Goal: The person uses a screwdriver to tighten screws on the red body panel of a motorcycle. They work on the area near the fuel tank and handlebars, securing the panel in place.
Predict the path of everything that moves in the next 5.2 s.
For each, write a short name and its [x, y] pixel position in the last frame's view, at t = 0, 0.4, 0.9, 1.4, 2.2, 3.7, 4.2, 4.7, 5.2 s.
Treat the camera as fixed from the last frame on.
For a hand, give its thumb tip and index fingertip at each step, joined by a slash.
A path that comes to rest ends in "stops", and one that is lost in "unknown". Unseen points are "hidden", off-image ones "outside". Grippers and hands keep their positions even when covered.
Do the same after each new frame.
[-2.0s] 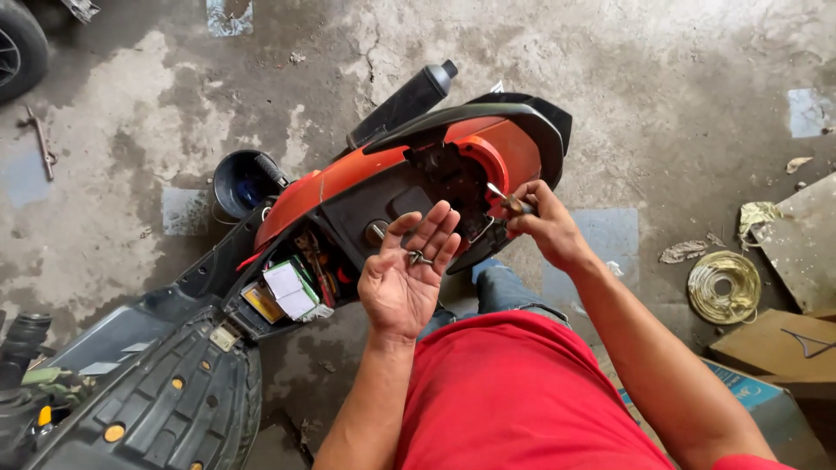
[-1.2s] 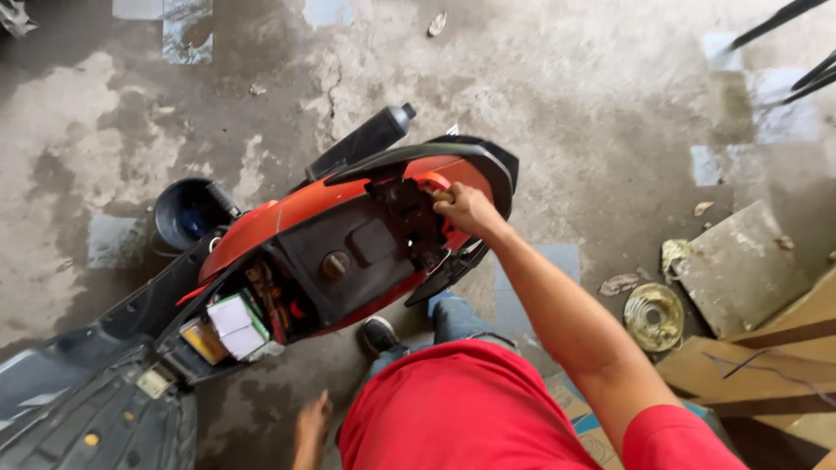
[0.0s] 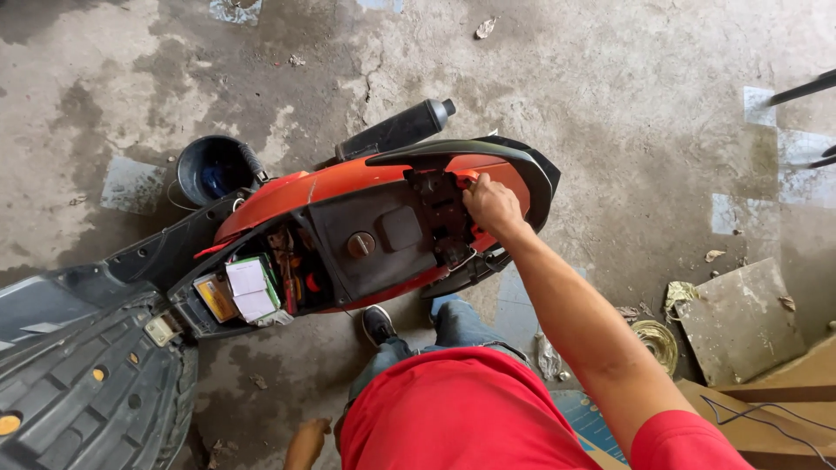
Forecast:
yellow and black handled screwdriver: [468, 184] [472, 190] [479, 193] [478, 188] [476, 191] [478, 192] [473, 198] stops
left hand: [327, 418]/[331, 434] [321, 388]/[318, 408] [317, 398]/[315, 414] [318, 378]/[314, 397] [316, 385]/[316, 405] [467, 217]/[459, 181] stops
right hand: [466, 190]/[482, 192] [470, 201]/[482, 194] [476, 201]/[487, 195] [473, 194]/[483, 189] [470, 197]/[481, 192] [469, 199]/[485, 193] [467, 209]/[479, 193] stops

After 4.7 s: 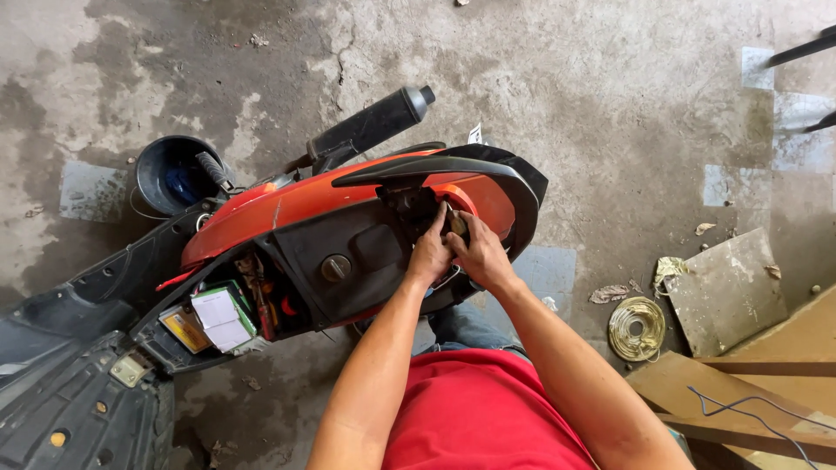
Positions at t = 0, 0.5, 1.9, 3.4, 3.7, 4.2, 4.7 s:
yellow and black handled screwdriver: [456, 222] [456, 222] [456, 205] [455, 205] [454, 203] [450, 200] [446, 201]
left hand: [451, 240]/[444, 201] [451, 238]/[445, 199] [291, 411]/[299, 407] [308, 426]/[315, 429] stops
right hand: [447, 234]/[459, 212] [446, 233]/[460, 211] [456, 217]/[469, 207] [451, 212]/[462, 202] [451, 210]/[458, 198] [448, 205]/[461, 200] [443, 210]/[446, 197]

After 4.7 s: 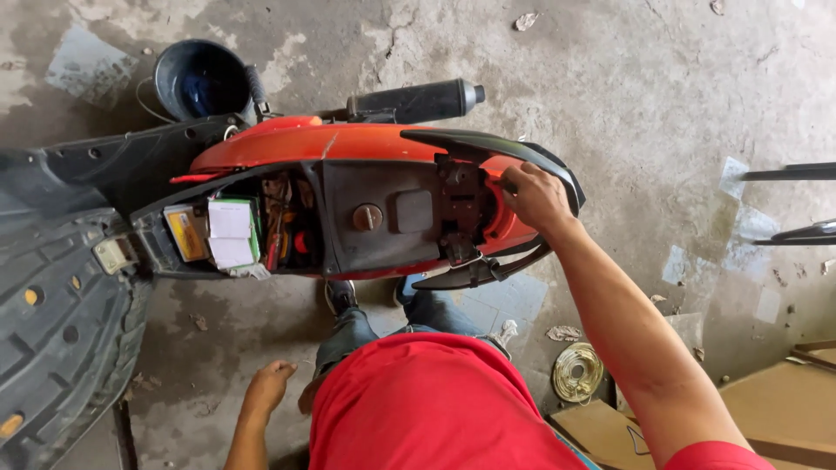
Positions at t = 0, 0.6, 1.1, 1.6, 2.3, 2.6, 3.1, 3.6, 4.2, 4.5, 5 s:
yellow and black handled screwdriver: [506, 184] [509, 194] [502, 195] [508, 207] [507, 202] [508, 183] [509, 187] [510, 189] [502, 180] [507, 184] [500, 182]
left hand: [293, 363]/[296, 372] [293, 367]/[296, 373] [291, 369]/[293, 374] [294, 368]/[297, 374] [295, 366]/[296, 372] [296, 361]/[297, 370] [295, 380]/[299, 386] [292, 368]/[295, 375] [295, 363]/[297, 373] [291, 381]/[297, 386] [297, 362]/[301, 371]
right hand: [500, 191]/[505, 180] [503, 202]/[514, 197] [501, 209]/[505, 181] [502, 218]/[512, 200] [500, 210]/[510, 193] [509, 187]/[518, 190] [504, 193]/[513, 189] [507, 200]/[512, 189] [502, 180]/[507, 183] [494, 184]/[515, 183] [495, 184]/[512, 187]

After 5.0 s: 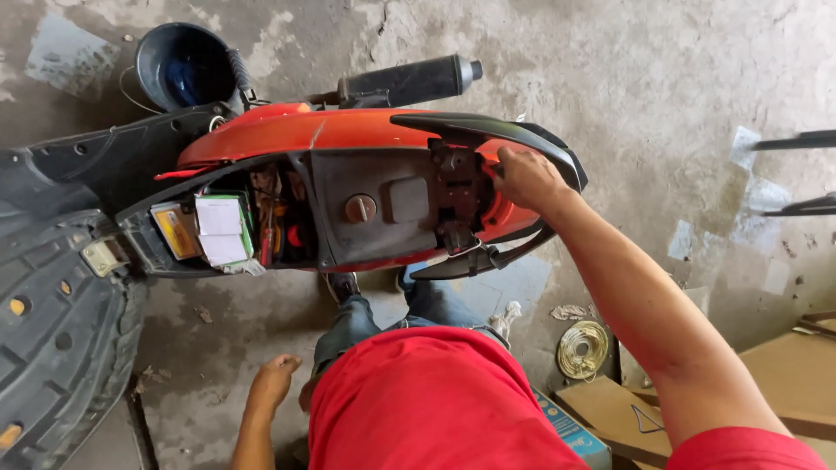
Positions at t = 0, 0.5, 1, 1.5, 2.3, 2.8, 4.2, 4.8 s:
left hand: [297, 358]/[301, 366] [280, 376]/[287, 382] [272, 393]/[278, 397] [287, 376]/[292, 380] [287, 366]/[291, 373] stops
right hand: [492, 171]/[510, 174] [497, 179]/[494, 181] [498, 161]/[514, 183] [479, 176]/[501, 168] [488, 177]/[509, 167] [486, 163]/[508, 166] [495, 183]/[499, 167] [491, 169]/[500, 167]

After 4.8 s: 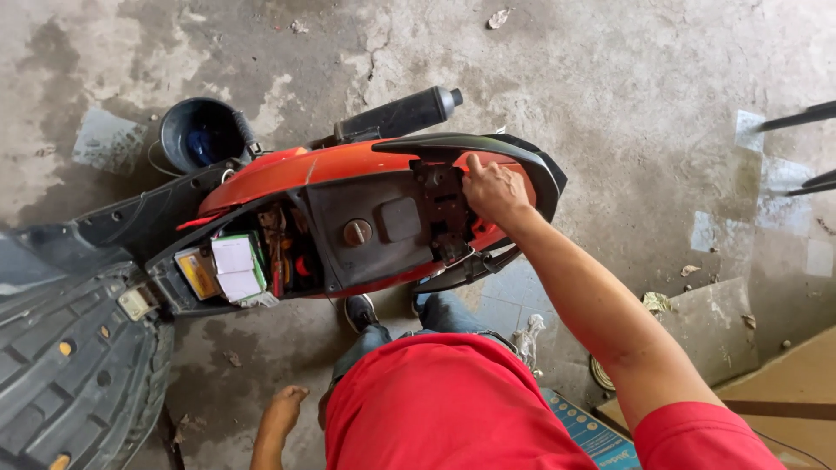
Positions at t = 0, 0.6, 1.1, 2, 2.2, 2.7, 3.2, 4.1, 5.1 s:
yellow and black handled screwdriver: hidden hidden hidden [481, 179] [484, 178] [486, 181] [489, 184] [532, 218] [542, 227]
left hand: [304, 387]/[309, 397] [326, 366]/[326, 368] [416, 323]/[414, 324] [474, 191]/[479, 181] [475, 187]/[477, 181] [468, 191]/[466, 183] [466, 190]/[462, 185] [476, 192]/[469, 187] [470, 187]/[469, 188]
right hand: [465, 175]/[475, 173] [453, 176]/[475, 178] [461, 179]/[479, 174] [480, 190]/[485, 176] [479, 184]/[489, 176] [472, 189]/[483, 180] [486, 189]/[497, 185] [515, 214]/[527, 219] [533, 231]/[539, 221]

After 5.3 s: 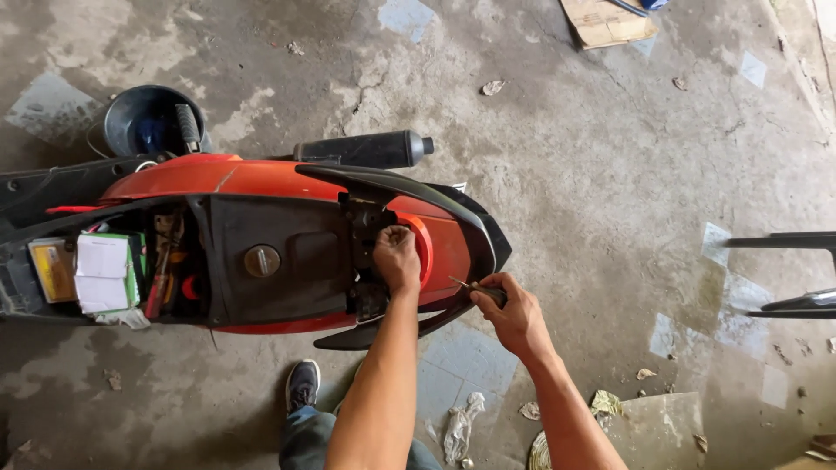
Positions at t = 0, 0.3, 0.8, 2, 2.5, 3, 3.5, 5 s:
yellow and black handled screwdriver: [485, 291] [501, 295] [508, 303] [438, 314] [431, 287] [425, 289] stops
left hand: [407, 233]/[406, 232] [415, 226]/[408, 230] [409, 236]/[405, 239] [354, 310]/[364, 313] [400, 298]/[396, 290] [401, 297]/[410, 283] [403, 294]/[411, 287] [393, 289]/[397, 285]
right hand: [472, 295]/[484, 287] [488, 297]/[496, 290] [497, 304]/[504, 299] [430, 319]/[441, 304] [421, 293]/[432, 279] [413, 294]/[423, 284] [411, 290]/[425, 286] [421, 295]/[431, 286]

